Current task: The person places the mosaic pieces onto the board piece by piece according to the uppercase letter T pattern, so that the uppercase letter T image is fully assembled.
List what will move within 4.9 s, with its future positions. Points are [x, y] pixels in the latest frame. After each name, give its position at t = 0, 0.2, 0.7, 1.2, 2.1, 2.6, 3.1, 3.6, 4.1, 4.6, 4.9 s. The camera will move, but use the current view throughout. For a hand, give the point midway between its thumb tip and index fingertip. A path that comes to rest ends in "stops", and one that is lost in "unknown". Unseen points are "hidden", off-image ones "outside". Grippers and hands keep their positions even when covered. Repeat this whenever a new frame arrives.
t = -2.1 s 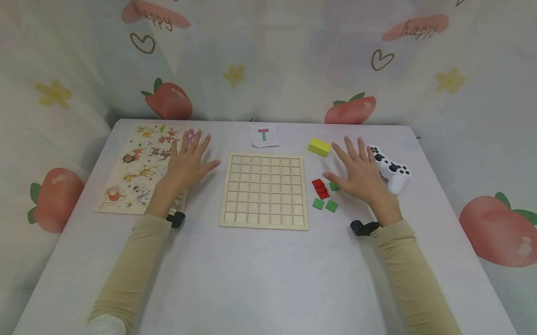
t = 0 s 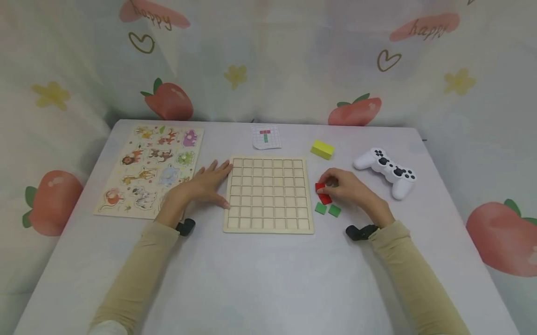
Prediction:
red square tile: [320, 187] [320, 186] [312, 175] [289, 170] [261, 170] stops
right hand: [329, 187] [327, 187] [322, 177] [300, 166] [273, 170] [268, 171] [273, 171] [290, 177] [310, 185] [328, 189] [330, 190]

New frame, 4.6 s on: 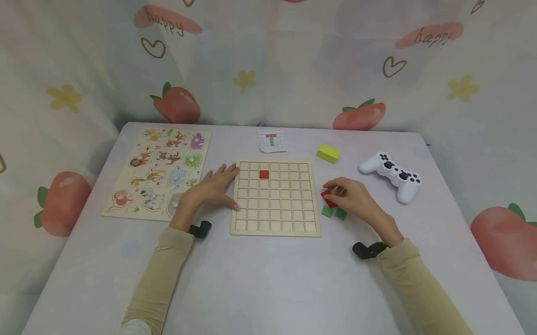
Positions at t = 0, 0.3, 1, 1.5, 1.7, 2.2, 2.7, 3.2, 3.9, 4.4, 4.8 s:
red square tile: [326, 195] [327, 194] [327, 193] [320, 189] [314, 186] [301, 181] [290, 176] [281, 173] [275, 174] stops
right hand: [335, 192] [336, 193] [336, 193] [329, 185] [325, 184] [312, 180] [300, 177] [291, 173] [286, 173] stops

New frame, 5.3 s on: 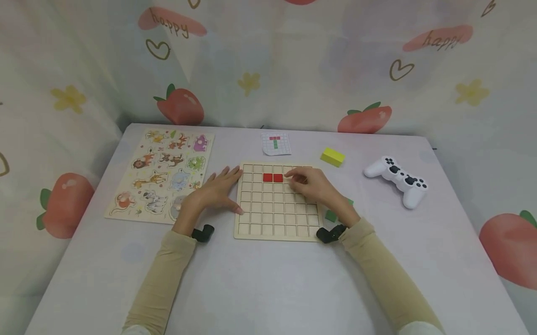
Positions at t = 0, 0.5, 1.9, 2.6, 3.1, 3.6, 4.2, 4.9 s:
red square tile: hidden hidden [339, 206] [339, 205] [339, 206] [341, 206] [341, 201] [319, 186]
right hand: [298, 181] [317, 191] [347, 207] [347, 207] [346, 206] [349, 207] [345, 204] [330, 185]

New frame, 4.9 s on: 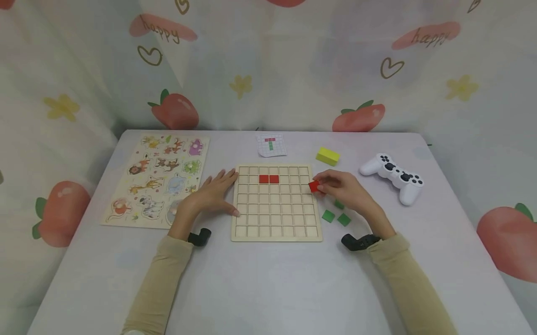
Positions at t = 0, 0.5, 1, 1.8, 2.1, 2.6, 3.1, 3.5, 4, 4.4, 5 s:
red square tile: [315, 186] [300, 175] [290, 176] [284, 178] stops
right hand: [325, 184] [311, 175] [301, 175] [296, 177] [296, 177] [297, 178] [306, 183] [316, 190] [331, 204] [336, 210] [333, 213]

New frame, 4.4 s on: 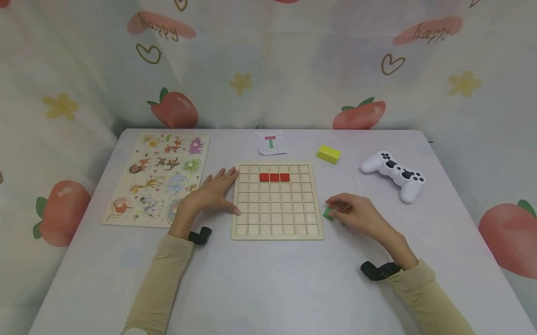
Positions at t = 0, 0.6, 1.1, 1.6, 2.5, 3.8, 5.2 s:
green square tile: [328, 213] [328, 212] [328, 212] [324, 209] [298, 189] [279, 182] [274, 186]
right hand: [337, 208] [334, 211] [335, 210] [331, 202] [308, 184] [290, 180] [285, 185]

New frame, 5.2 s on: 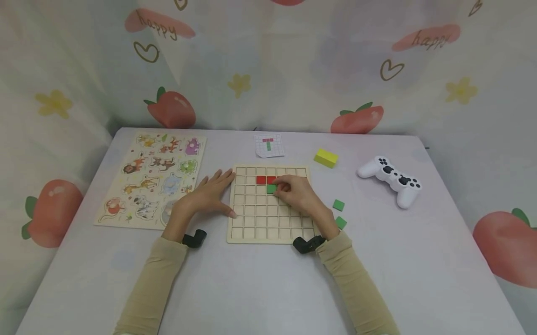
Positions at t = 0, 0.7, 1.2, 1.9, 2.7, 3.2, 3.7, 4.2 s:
green square tile: [338, 205] [338, 205] [338, 205] [338, 205] [340, 206] [340, 208] [332, 205] [315, 201]
right hand: [283, 188] [291, 189] [315, 192] [346, 199] [346, 206] [346, 207] [341, 202] [326, 199]

